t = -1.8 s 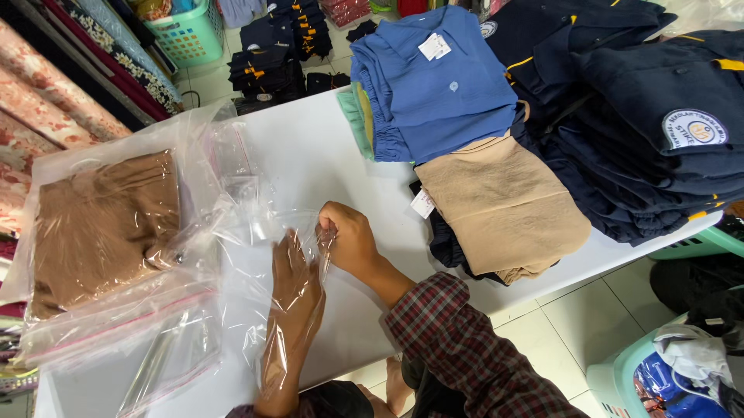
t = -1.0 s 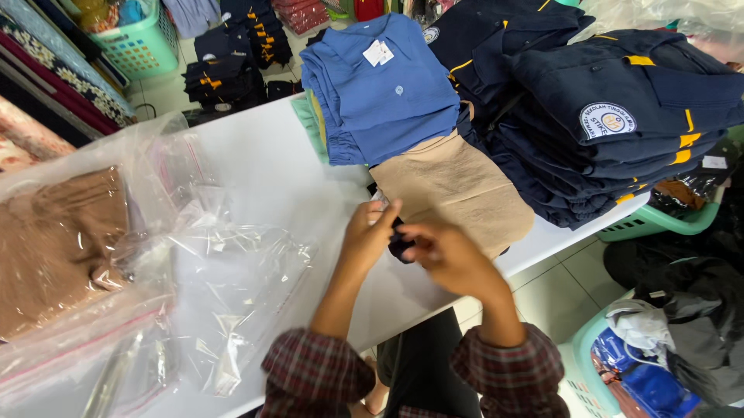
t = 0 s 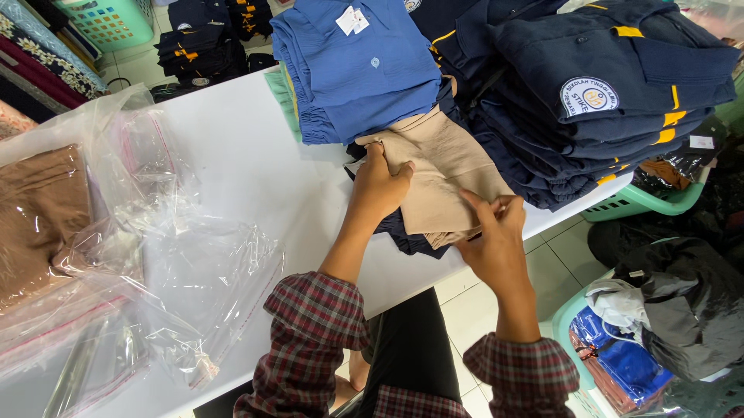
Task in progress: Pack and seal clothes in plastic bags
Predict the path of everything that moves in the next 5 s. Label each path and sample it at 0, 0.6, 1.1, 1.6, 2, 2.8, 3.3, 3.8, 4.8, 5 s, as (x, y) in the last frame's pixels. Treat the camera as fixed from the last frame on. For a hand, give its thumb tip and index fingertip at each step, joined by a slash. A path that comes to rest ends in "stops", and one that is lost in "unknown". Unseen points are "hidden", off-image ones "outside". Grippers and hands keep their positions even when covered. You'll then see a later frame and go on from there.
folded beige garment: (442, 176) (427, 163) (425, 166) (417, 196) (410, 208) (421, 202) stops
folded blue clothing set: (358, 65) (358, 65) (358, 65) (358, 65) (358, 65) (358, 65) (358, 61) (356, 49) (355, 37) (355, 37)
left hand: (411, 164)/(387, 155) (407, 169)/(381, 171) (414, 153)/(391, 175) (403, 211)/(370, 180) (386, 234)/(356, 194) (330, 96)/(307, 105) (332, 51)/(294, 78) (331, 42)/(317, 61) (336, 26)/(300, 48) (340, 28)/(298, 48)
right hand: (452, 235)/(464, 191) (466, 194)/(476, 210) (435, 205)/(451, 221) (445, 188)/(471, 176) (441, 192)/(450, 178) (429, 92)/(439, 84) (410, 71)/(438, 69) (422, 39)/(429, 55) (410, 55)/(348, 104) (455, 32)/(408, 37)

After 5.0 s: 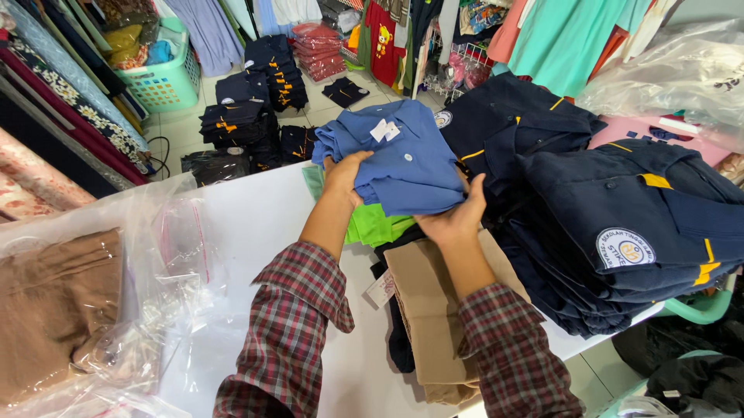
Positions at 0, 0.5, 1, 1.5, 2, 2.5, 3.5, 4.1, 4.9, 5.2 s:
folded blue clothing set: (392, 157) (399, 156) (396, 171) (394, 188) (407, 215) (411, 222) (409, 207) (410, 219) (409, 224) (382, 252)
left hand: (379, 148)/(336, 155) (378, 152)/(336, 155) (366, 172)/(330, 172) (364, 196)/(349, 188) (381, 220)/(348, 196) (380, 237)/(347, 206) (414, 241)/(407, 198) (422, 254)/(406, 201) (341, 333)/(337, 308) outside
right hand: (487, 166)/(441, 161) (501, 153)/(461, 151) (467, 141)/(438, 158) (429, 178)/(422, 183) (441, 219)/(438, 210) (452, 224)/(453, 203) (379, 181)/(433, 170) (388, 201)/(433, 173) (392, 214)/(405, 176) (365, 245)/(371, 194)

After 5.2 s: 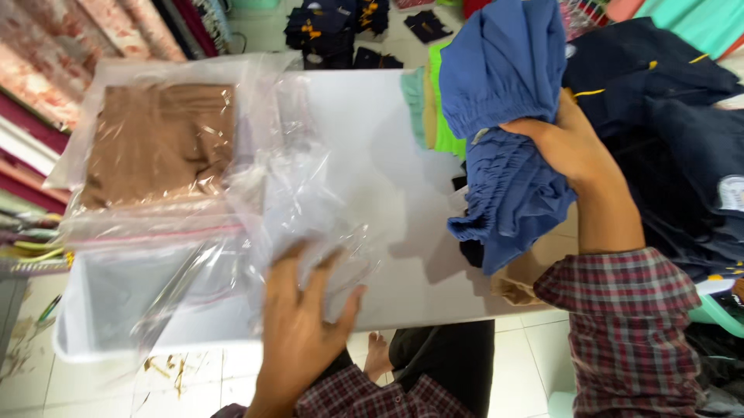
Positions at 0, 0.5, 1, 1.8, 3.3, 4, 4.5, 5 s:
clear plastic bag: (308, 238) (289, 215) (339, 160) (350, 176) (331, 159) (342, 157) (353, 175) (357, 191)
folded blue clothing set: (509, 134) (442, 165) (454, 202) (357, 293) (354, 242) (358, 231) (363, 229) (356, 231)
left hand: (360, 287)/(341, 249) (257, 231)/(267, 222) (317, 190)/(320, 157) (335, 183)/(329, 169) (360, 226)/(375, 221) (346, 244)/(353, 225) (314, 238)/(329, 224) (342, 242)/(366, 227)
right hand: (501, 118)/(510, 78) (438, 165)/(447, 122) (467, 217)/(461, 183) (382, 307)/(374, 274) (348, 228)/(353, 204) (358, 221)/(372, 196) (372, 219)/(391, 190) (350, 205)/(384, 175)

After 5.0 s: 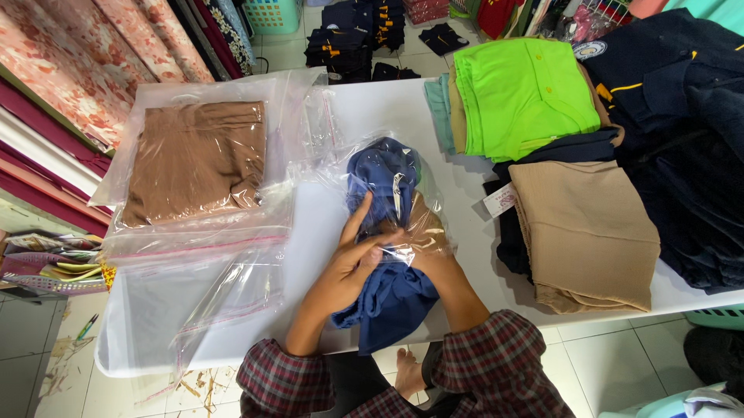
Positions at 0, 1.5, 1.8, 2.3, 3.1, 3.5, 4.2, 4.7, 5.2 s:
clear plastic bag: (389, 195) (384, 202) (395, 205) (390, 203) (386, 211) (378, 215) (374, 223) (366, 231) (374, 237)
folded blue clothing set: (386, 238) (374, 225) (383, 222) (379, 226) (370, 228) (367, 229) (369, 226) (366, 231) (374, 237)
left hand: (377, 247)/(401, 231) (367, 290)/(350, 256) (368, 271)/(359, 264) (371, 274)/(351, 249) (352, 273)/(359, 273) (337, 275)/(345, 278) (347, 300)/(353, 301) (322, 316)/(324, 303) (333, 325)/(343, 322)
right hand: (379, 212)/(412, 181) (382, 197)/(393, 158) (387, 198)/(415, 156) (375, 209)/(399, 158) (369, 218)/(401, 168) (362, 254)/(372, 206) (399, 277)/(397, 241) (385, 307)/(387, 239) (395, 318)/(394, 277)

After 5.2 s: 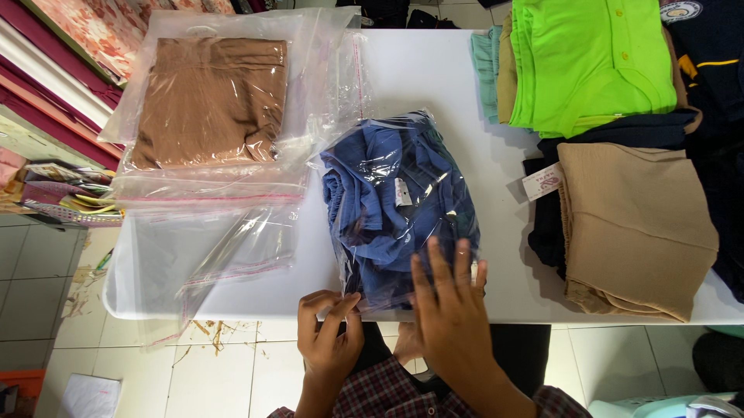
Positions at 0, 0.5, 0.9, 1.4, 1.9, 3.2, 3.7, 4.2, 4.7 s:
clear plastic bag: (398, 209) (397, 211) (400, 212) (403, 213) (396, 216) (392, 212) (382, 210) (378, 209) (390, 212)
left hand: (344, 297)/(356, 297) (352, 298)/(361, 303) (376, 294)/(379, 296) (370, 306)/(381, 308) (363, 310)/(371, 310) (369, 308)/(374, 313) (366, 305)/(371, 312) (364, 308)/(376, 313) (387, 313)/(391, 318)
right hand: (410, 298)/(416, 255) (370, 295)/(358, 269) (396, 328)/(394, 286) (409, 277)/(382, 261) (385, 244)/(377, 227) (351, 175)/(366, 166) (318, 187)/(313, 168) (300, 187)/(302, 168) (327, 166)/(320, 139)

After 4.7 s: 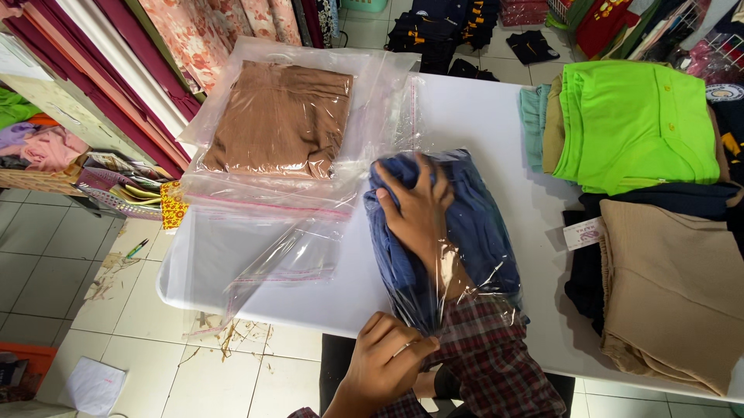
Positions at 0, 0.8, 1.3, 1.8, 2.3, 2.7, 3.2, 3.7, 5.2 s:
folded blue clothing set: (444, 238) (444, 242) (453, 242) (452, 243) (448, 244) (444, 245) (450, 246) (454, 249) (452, 253)
left hand: (428, 337)/(433, 342) (435, 337)/(428, 330) (420, 334)/(432, 342) (422, 327)/(432, 336) (432, 334)/(434, 341) (422, 333)/(434, 340) (445, 362)/(428, 336) (428, 295)/(421, 302) (414, 231)/(370, 214)
right hand: (380, 191)/(377, 166) (381, 224)/(395, 182) (397, 229)/(413, 183) (418, 226)/(452, 198) (431, 208)/(455, 180) (423, 184)/(465, 169) (433, 249)/(467, 217) (439, 237)/(451, 209) (511, 353)/(488, 340)

